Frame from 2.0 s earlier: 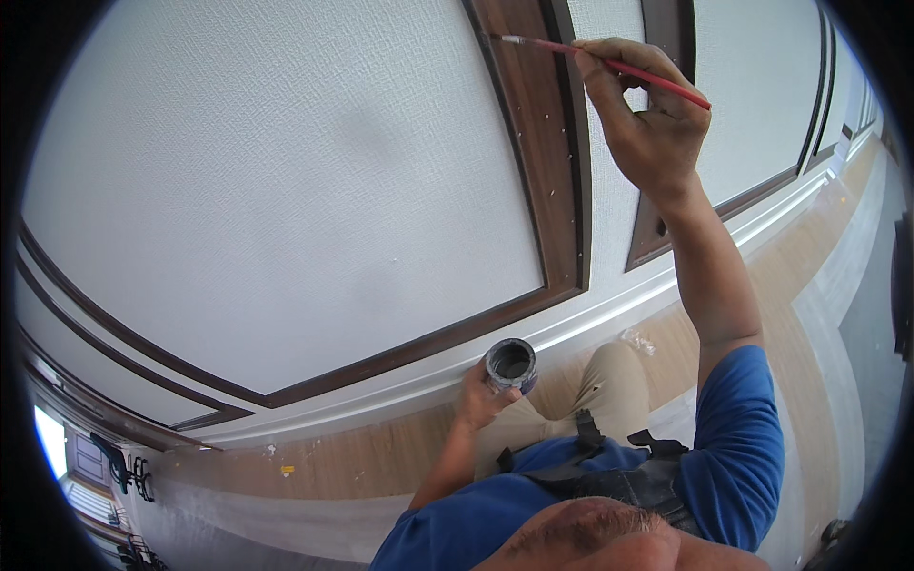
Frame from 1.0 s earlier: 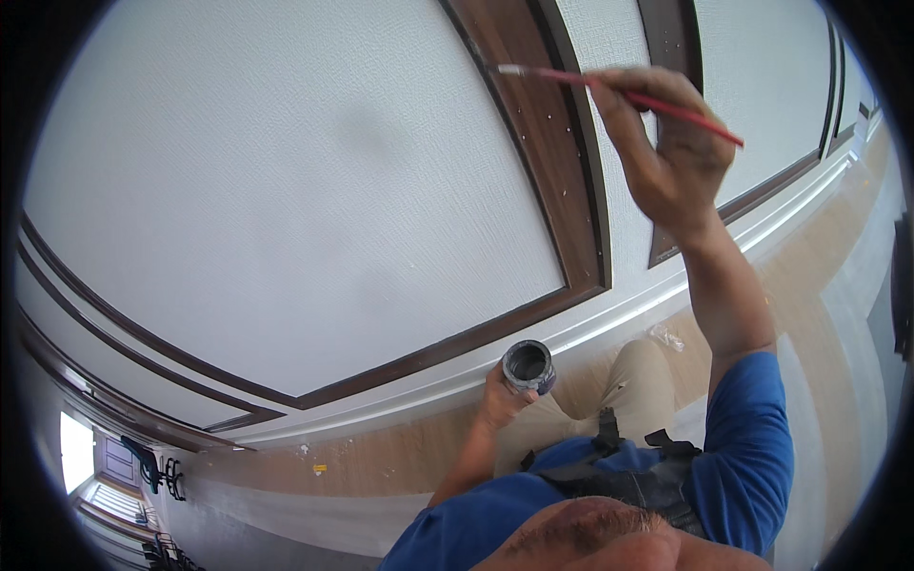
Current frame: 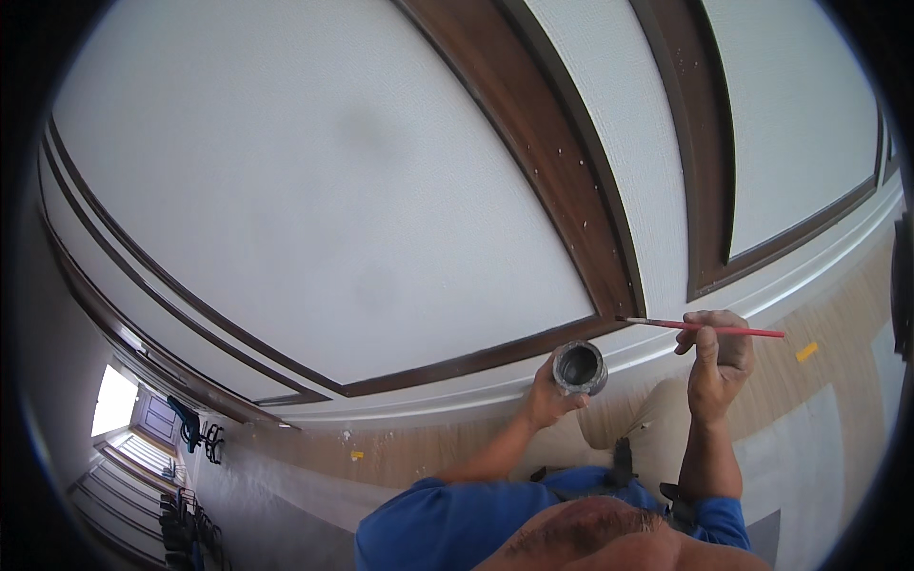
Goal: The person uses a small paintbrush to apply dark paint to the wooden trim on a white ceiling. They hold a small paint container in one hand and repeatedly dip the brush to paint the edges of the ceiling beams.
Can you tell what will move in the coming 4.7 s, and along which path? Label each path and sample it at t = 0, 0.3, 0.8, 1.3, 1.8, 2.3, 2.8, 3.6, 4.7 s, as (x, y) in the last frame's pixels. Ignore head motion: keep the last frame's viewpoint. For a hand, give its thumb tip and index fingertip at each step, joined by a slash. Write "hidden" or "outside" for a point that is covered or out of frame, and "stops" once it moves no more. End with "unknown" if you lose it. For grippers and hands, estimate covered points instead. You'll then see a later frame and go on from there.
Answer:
small red-handled paintbrush: (700, 327) (686, 347) (612, 369) (600, 367) (601, 363) (607, 365) (630, 347) (635, 351) (659, 338)
small jar of dark paint: (578, 368) (585, 367) (578, 379) (570, 381) (570, 379) (574, 379) (576, 372) (570, 367) (600, 337)
left hand: (589, 403)/(581, 348) (599, 403)/(585, 346) (591, 415)/(577, 355) (584, 416)/(569, 356) (585, 413)/(566, 354) (587, 414)/(573, 354) (589, 409)/(574, 350) (588, 392)/(579, 355) (614, 368)/(605, 324)
right hand: (706, 330)/(709, 315) (686, 353)/(701, 336) (599, 376)/(602, 367) (589, 374)/(585, 365) (588, 373)/(585, 362) (593, 374)/(590, 365) (620, 355)/(625, 341) (627, 361)/(629, 351) (684, 339)/(679, 333)

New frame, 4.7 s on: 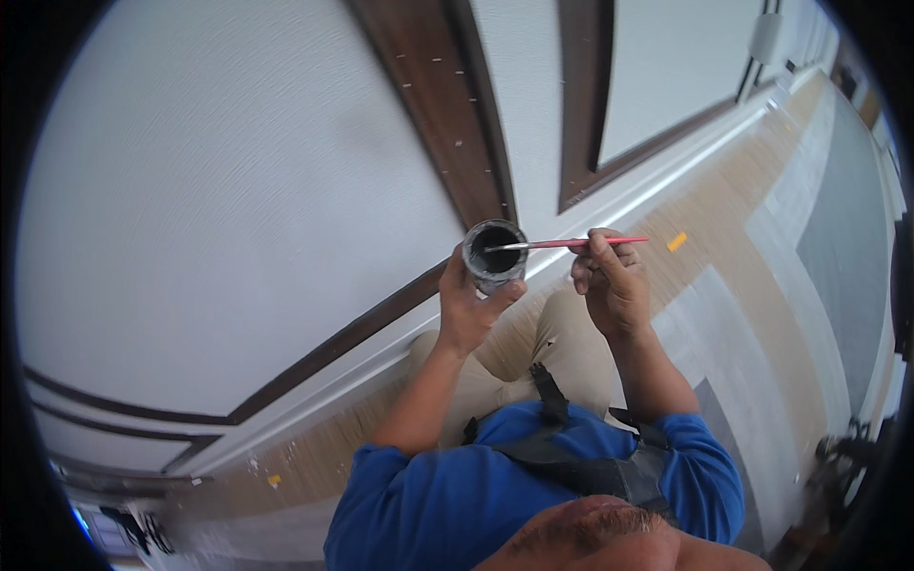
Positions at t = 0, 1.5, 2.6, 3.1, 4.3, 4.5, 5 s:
small red-handled paintbrush: (567, 243) outside outside outside outside outside outside
small jar of dark paint: (494, 256) (470, 276) (467, 284) stops
left hand: (524, 285)/(495, 240) (500, 311)/(467, 255) (496, 316)/(464, 264) stops
right hand: (599, 238)/(588, 233) outside outside outside outside outside outside

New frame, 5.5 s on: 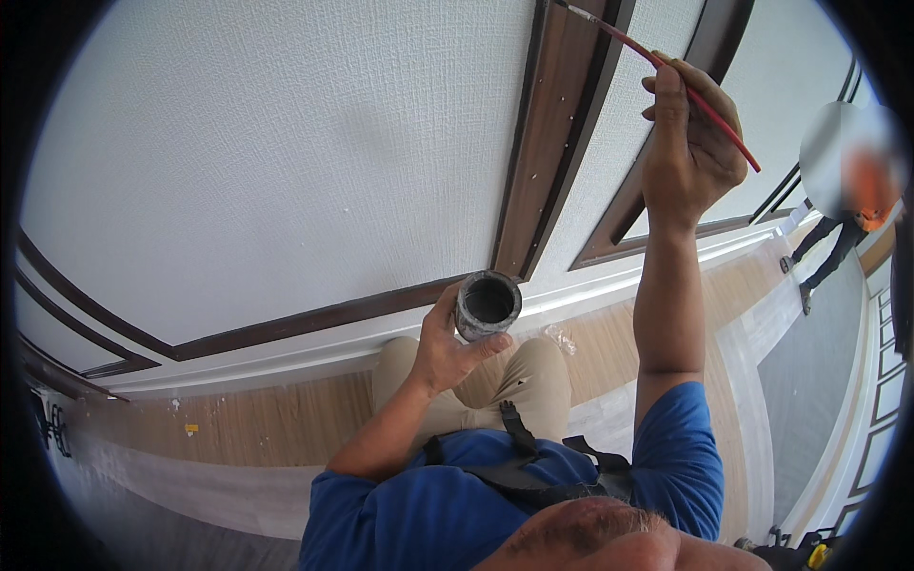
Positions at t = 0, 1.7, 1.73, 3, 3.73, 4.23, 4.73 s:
small red-handled paintbrush: (667, 70) (654, 83) (650, 81) (652, 74) stops
right hand: (657, 78)/(666, 67) (636, 78)/(649, 67) (635, 77)/(648, 67) (634, 70)/(646, 58) (638, 70)/(650, 60) stops

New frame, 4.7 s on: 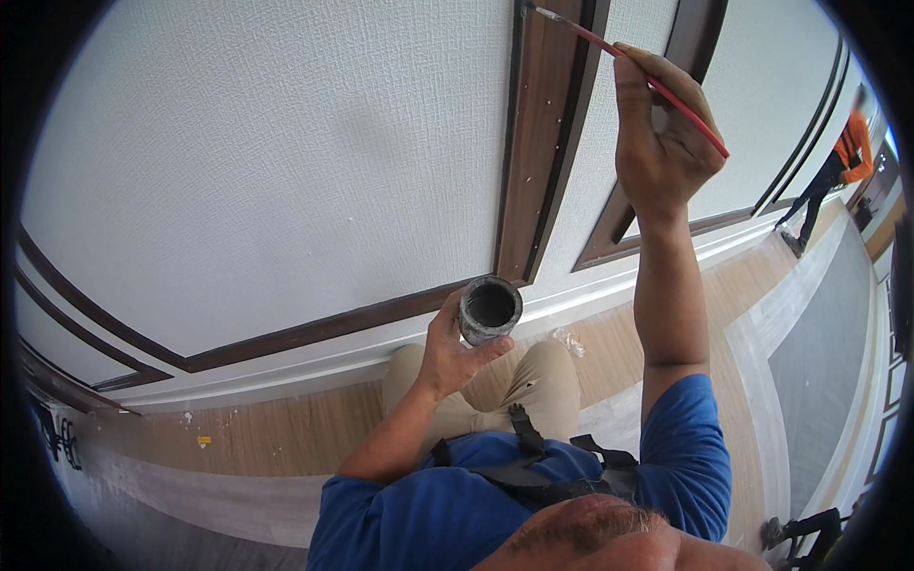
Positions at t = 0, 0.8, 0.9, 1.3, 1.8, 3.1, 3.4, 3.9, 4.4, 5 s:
small red-handled paintbrush: (634, 69) (631, 65) (631, 71) (638, 70) (630, 69) (631, 64) (635, 65) (624, 67) (640, 69) (658, 66)
right hand: (618, 65)/(627, 53) (623, 65)/(628, 54) (623, 70)/(629, 59) (627, 67)/(632, 56) (617, 67)/(622, 55) (617, 62)/(627, 51) (619, 63)/(629, 51) (613, 65)/(622, 54) (627, 66)/(638, 56) (647, 66)/(654, 43)

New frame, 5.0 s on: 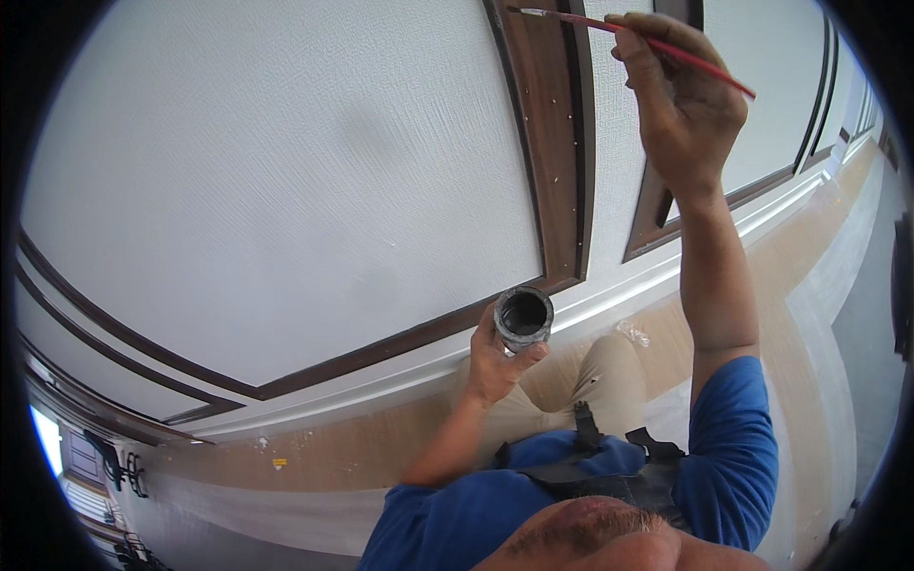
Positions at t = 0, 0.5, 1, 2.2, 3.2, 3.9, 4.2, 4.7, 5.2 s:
small red-handled paintbrush: (638, 39) (573, 1) (520, 1) hidden hidden hidden hidden hidden (644, 209)
right hand: (627, 41)/(628, 14) outside outside outside outside outside outside outside (650, 203)/(656, 171)

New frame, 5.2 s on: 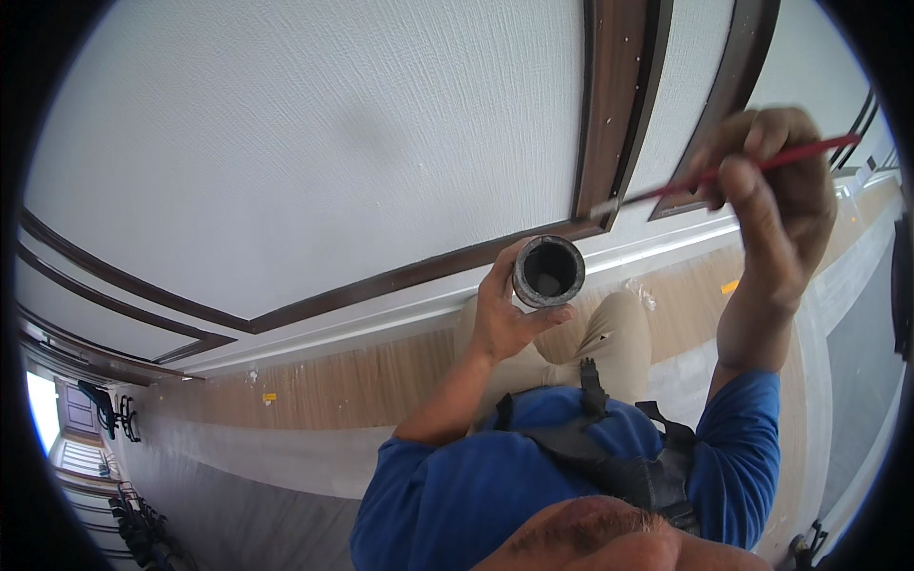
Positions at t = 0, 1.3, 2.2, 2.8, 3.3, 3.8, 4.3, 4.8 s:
small red-handled paintbrush: (721, 174) (647, 267) (666, 256) (650, 243) (643, 255) (641, 257) (645, 255) (667, 231)
small jar of dark paint: (547, 273) (558, 298) (556, 286) (549, 274) (550, 276) (551, 276) (554, 273) (569, 249)
left hand: (573, 316)/(539, 242) (585, 347)/(543, 248) (584, 332)/(538, 240) (580, 318)/(530, 235) (583, 318)/(536, 237) (581, 318)/(533, 236) (585, 315)/(539, 235) (596, 292)/(564, 224)
right hand: (732, 169)/(741, 134) (625, 281)/(641, 261) (656, 262)/(672, 243) (670, 231)/(670, 228) (662, 244)/(662, 245) (660, 248)/(662, 248) (664, 245)/(665, 245) (695, 238)/(700, 220)

